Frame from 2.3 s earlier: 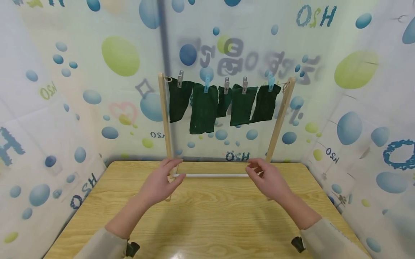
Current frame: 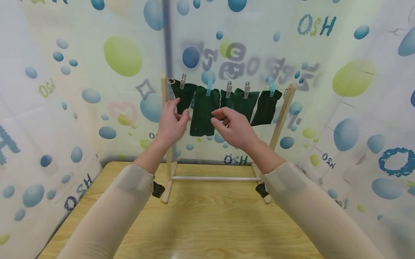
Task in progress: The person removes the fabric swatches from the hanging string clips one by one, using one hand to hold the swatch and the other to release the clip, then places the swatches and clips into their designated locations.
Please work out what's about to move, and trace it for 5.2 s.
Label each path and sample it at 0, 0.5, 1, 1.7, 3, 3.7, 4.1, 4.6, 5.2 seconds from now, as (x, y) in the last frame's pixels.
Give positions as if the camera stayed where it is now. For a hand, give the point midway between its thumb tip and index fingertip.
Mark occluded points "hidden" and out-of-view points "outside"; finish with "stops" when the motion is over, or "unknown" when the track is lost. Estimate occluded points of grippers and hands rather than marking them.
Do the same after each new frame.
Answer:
small dark green fabric swatch: (185, 99) (183, 105) (182, 105) (181, 107) (180, 109) (179, 117) (173, 132) (169, 149) (151, 172)
gray clothespin: (183, 81) (183, 81) (183, 81) (183, 81) (181, 85) (192, 81) (215, 103) (239, 139) (246, 169)
left hand: (180, 103) (173, 101) (171, 102) (172, 103) (170, 101) (168, 103) (165, 117) (162, 135) (144, 157)
right hand: (209, 118) (201, 103) (186, 85) (176, 77) (178, 82) (191, 78) (216, 100) (240, 137) (245, 164)

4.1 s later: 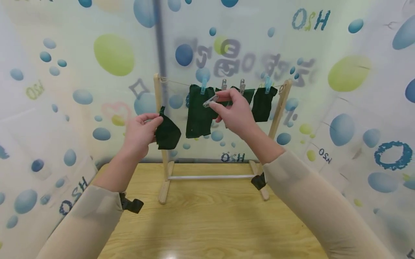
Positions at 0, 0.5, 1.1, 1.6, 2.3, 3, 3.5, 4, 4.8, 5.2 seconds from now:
small dark green fabric swatch: (167, 132) (163, 150) (145, 173) (131, 186) (132, 189) (126, 200) (124, 202) stops
gray clothespin: (210, 101) (236, 137) (243, 167) (244, 178) (238, 185) (234, 186) stops
left hand: (160, 117) (157, 136) (140, 158) (125, 173) (127, 177) (118, 197) (117, 199) (115, 188) (125, 186) (127, 185)
right hand: (210, 98) (236, 135) (242, 162) (242, 177) (237, 183) (235, 189) stops

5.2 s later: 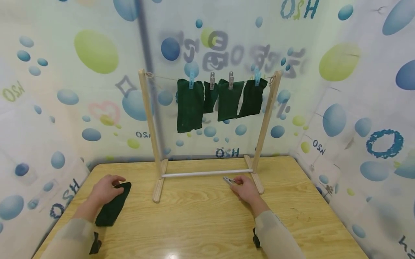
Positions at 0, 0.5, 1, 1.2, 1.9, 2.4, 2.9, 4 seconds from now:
small dark green fabric swatch: (115, 205) (115, 204) (115, 205) (115, 205) (115, 204) (114, 204) (114, 203) (107, 209)
left hand: (120, 185) (117, 183) (115, 187) (118, 190) (118, 189) (118, 189) (114, 191) (107, 188)

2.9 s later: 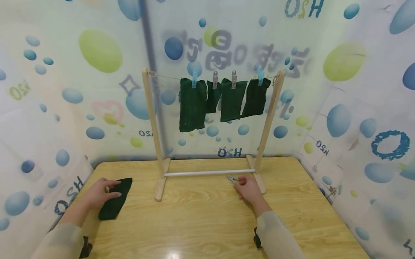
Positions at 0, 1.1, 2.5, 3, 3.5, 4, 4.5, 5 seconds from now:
small dark green fabric swatch: (117, 200) (110, 206) stops
left hand: (117, 189) (110, 186) (143, 171) (157, 163) (168, 145) (175, 125) (176, 109) (177, 101)
right hand: (233, 183) (235, 183) (247, 175) (244, 156) (232, 130) (222, 112) (209, 91) (194, 75)

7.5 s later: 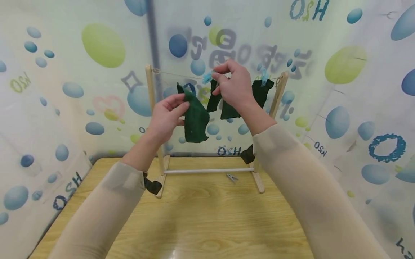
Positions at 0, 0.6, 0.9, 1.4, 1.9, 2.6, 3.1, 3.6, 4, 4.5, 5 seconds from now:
large green fabric swatch: (195, 115) (177, 130) (171, 136) (159, 154) (146, 170) (141, 187) (137, 193) (132, 197) (136, 198) stops
light blue clothespin: (209, 77) (229, 103) (232, 121) (237, 155) (237, 174) (234, 187) stops
left hand: (184, 100) (168, 112) (162, 120) (149, 137) (138, 152) (136, 172) (129, 182) (124, 184) (132, 184) (133, 185) (146, 189)
right hand: (210, 72) (231, 100) (234, 121) (238, 156) (237, 173) (233, 187) (233, 192) stops

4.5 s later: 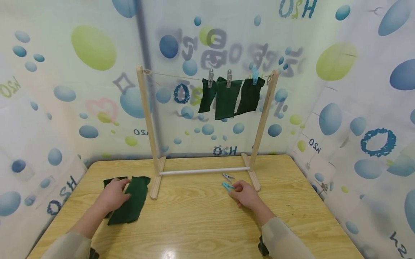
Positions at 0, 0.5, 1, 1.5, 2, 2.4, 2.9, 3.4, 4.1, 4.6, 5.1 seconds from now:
left hand: (128, 188) (140, 191) (141, 191) (143, 191) (144, 191) (143, 191) (138, 191) (136, 193) stops

